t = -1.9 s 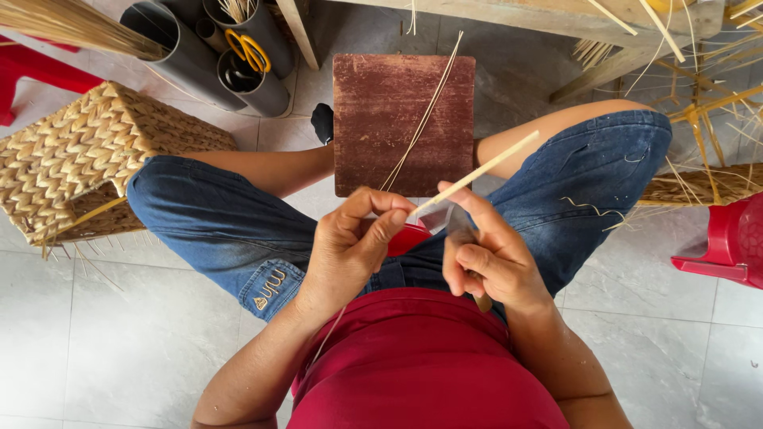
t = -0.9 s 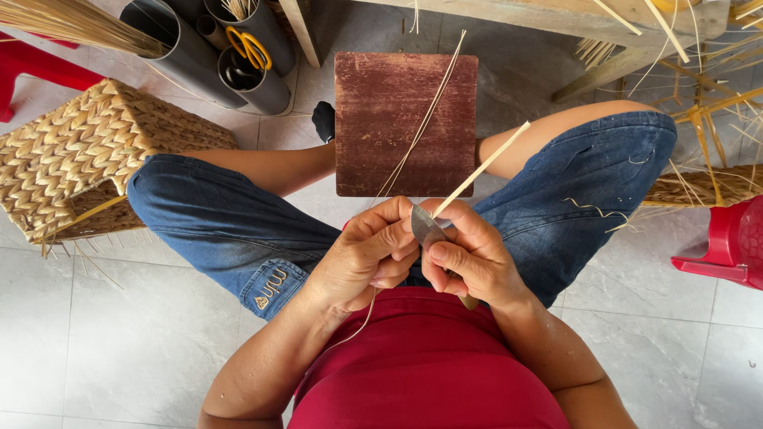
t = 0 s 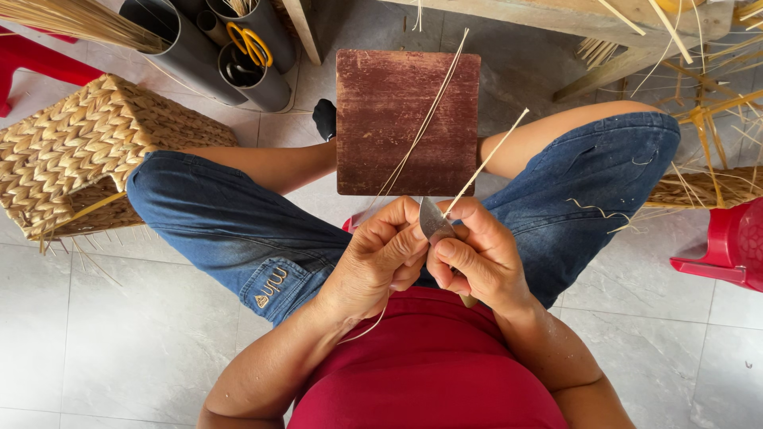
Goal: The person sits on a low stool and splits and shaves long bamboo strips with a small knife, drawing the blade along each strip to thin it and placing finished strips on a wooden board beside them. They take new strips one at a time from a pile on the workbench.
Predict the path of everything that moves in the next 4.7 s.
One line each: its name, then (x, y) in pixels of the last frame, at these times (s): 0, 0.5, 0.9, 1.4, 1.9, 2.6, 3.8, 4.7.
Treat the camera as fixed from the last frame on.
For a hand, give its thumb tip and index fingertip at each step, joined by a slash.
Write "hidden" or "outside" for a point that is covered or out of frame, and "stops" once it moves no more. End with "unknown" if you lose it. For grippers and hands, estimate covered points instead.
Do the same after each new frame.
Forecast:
small knife with wooden handle: (446, 248) (493, 250) (442, 237) (486, 200) (623, 149) (514, 165) (569, 165) (537, 162)
thin shaved bamboo strip: (444, 216) (416, 225) (412, 224) (407, 224) (377, 213) (420, 190) (461, 138) (407, 127)
left hand: (417, 225)/(424, 237) (395, 228)/(400, 239) (392, 222)/(398, 235) (392, 221)/(395, 234) (365, 213)/(372, 224) (400, 203)/(406, 208) (330, 220)/(334, 221) (385, 126)/(379, 118)
right hand: (444, 242)/(432, 213) (499, 228)/(484, 159) (436, 246)/(436, 178) (484, 192)/(493, 139) (652, 108)/(667, 76) (517, 132)/(510, 103) (588, 123)/(586, 94) (553, 127)/(532, 117)

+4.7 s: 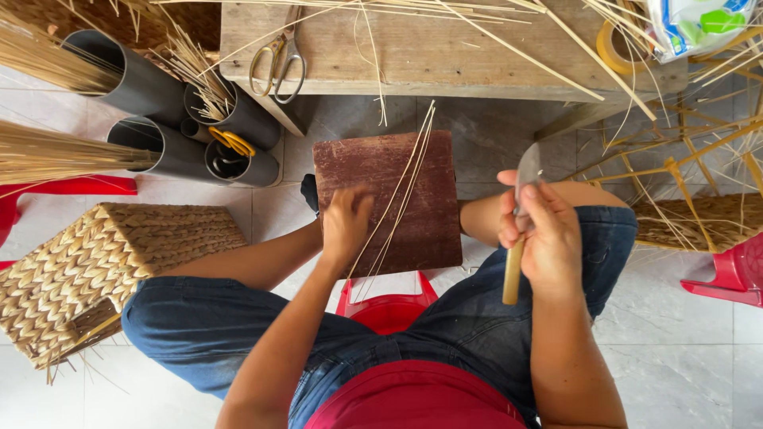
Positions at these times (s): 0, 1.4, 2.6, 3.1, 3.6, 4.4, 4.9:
small knife with wooden handle: (521, 224) (458, 244) (698, 267) (636, 321) (460, 332) (480, 308) (482, 346)
thin shaved bamboo strip: (389, 205) (387, 228) stops
long bamboo strip with split end: (373, 50) (478, 192) (429, 281) (384, 241) (421, 268) (384, 312) (401, 295)
left hand: (371, 192)/(365, 184) (391, 312)/(408, 317) (367, 298)/(371, 295) (363, 296)/(375, 292) (378, 311)/(386, 306) (359, 323)/(364, 309) (369, 321)/(391, 322)
right hand: (531, 190)/(509, 180) (448, 223)/(432, 217) outside (627, 278)/(632, 265) (450, 299)/(435, 248) (476, 270)/(459, 233) (469, 310)/(439, 268)

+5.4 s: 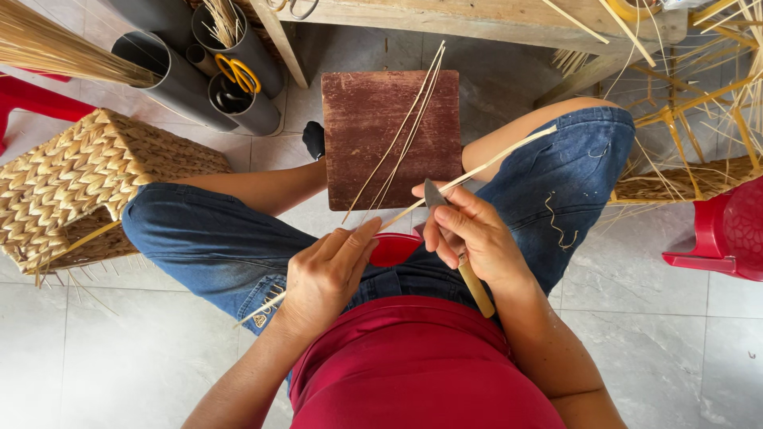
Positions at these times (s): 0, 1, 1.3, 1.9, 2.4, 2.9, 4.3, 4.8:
small knife with wooden handle: (457, 248) (464, 245) (488, 234) (579, 208) (477, 241) (466, 252) (633, 237) (657, 238)
long bamboo strip with split end: (399, 216) (399, 225) (389, 232) (359, 224) (395, 233) (424, 216) (548, 187) (577, 137)
left hand: (373, 244)/(375, 219) (355, 259)/(362, 269) (346, 266)/(350, 275) (322, 259)/(329, 265) (354, 263)/(362, 263) (413, 218)/(408, 213) (54, 234)/(67, 245) (75, 200)/(73, 202)
right hand: (443, 208)/(419, 192) (447, 210)/(428, 185) (478, 197)/(462, 170) (596, 161)/(597, 125) (466, 202)/(449, 170) (450, 215)/(428, 191) (693, 193)/(702, 169) (749, 197)/(739, 206)

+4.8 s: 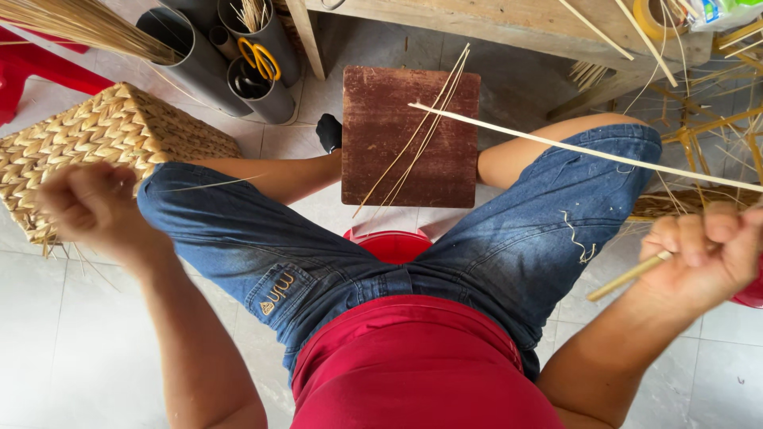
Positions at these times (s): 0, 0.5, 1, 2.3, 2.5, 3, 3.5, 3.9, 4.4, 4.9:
small knife with wooden handle: (662, 257) (504, 246) (498, 294) (512, 237) (541, 236) (454, 255) (565, 214) (481, 240) (476, 238) (568, 212)
long bamboo strip with split end: (590, 151) (491, 205) (330, 128) (412, 236) (405, 241) (412, 215) (395, 228) (391, 222) (395, 226) (368, 226)
left hand: (87, 172)/(85, 173) (417, 196)/(444, 179) (338, 137)/(357, 125) (358, 263)/(368, 271) (344, 262)/(354, 268) (357, 251)/(370, 254) (349, 262)/(360, 269) (357, 254)/(364, 237) (350, 251)/(361, 251) (327, 252)/(337, 254)
right hand: (757, 225)/(747, 233) (528, 231)/(535, 194) (497, 276)/(458, 264) (509, 200)/(490, 196) (556, 189)/(540, 185) (446, 228)/(434, 193) (572, 169)/(563, 144) (471, 198)/(452, 175) (467, 198)/(449, 179) (586, 165)/(578, 138)

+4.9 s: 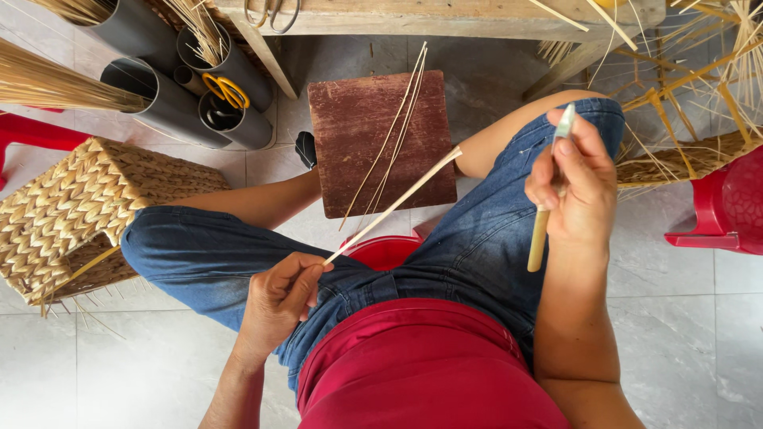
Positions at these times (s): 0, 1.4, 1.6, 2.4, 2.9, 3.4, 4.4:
small knife with wooden handle: (550, 191) (454, 243) (448, 244) (493, 217) (526, 212) (457, 233) (427, 250)
long bamboo strip with split end: (358, 236) (428, 193) (435, 189) (395, 232) (371, 214) (382, 216) (399, 210)
left hand: (321, 268)/(332, 269) (360, 245)/(363, 230) (372, 234)/(374, 221) (342, 270)/(345, 272) (322, 264)/(329, 266) (346, 250)/(345, 234) (355, 260)/(370, 260)
right hand: (559, 142)/(547, 116) (440, 199)/(414, 185) (432, 204)/(405, 191) (487, 174)/(467, 170) (534, 168)/(514, 142) (438, 195)/(416, 180) (398, 223)/(380, 215)

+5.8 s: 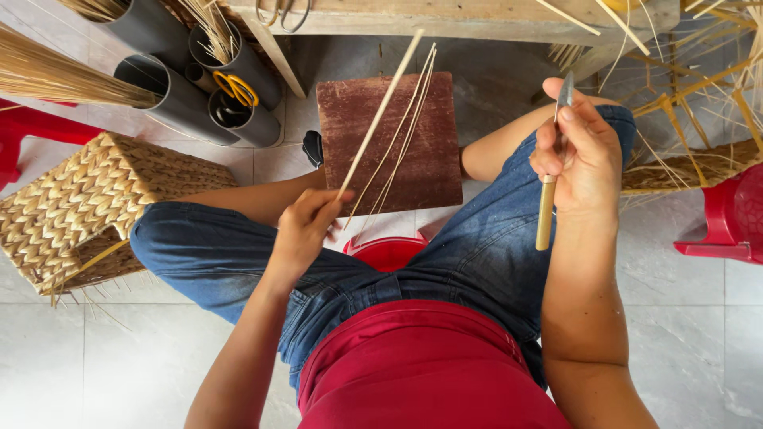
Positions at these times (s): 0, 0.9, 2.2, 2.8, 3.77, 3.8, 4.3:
small knife with wooden handle: (553, 164) (522, 157) (600, 9) hidden hidden hidden hidden
long bamboo strip with split end: (364, 145) (416, 166) (426, 180) (425, 179) (430, 176) (430, 176) (429, 169)
long flat bamboo strip: (621, 25) (621, 25) (621, 25) outside outside outside outside
left hand: (338, 202)/(349, 194) (387, 179)/(388, 166) (391, 200)/(396, 196) (390, 202)/(395, 198) (397, 198)/(403, 193) (397, 198)/(403, 193) (395, 184)/(399, 177)
right hand: (571, 111)/(558, 91) (526, 111)/(503, 103) (577, 19)/(596, 4) outside outside outside outside

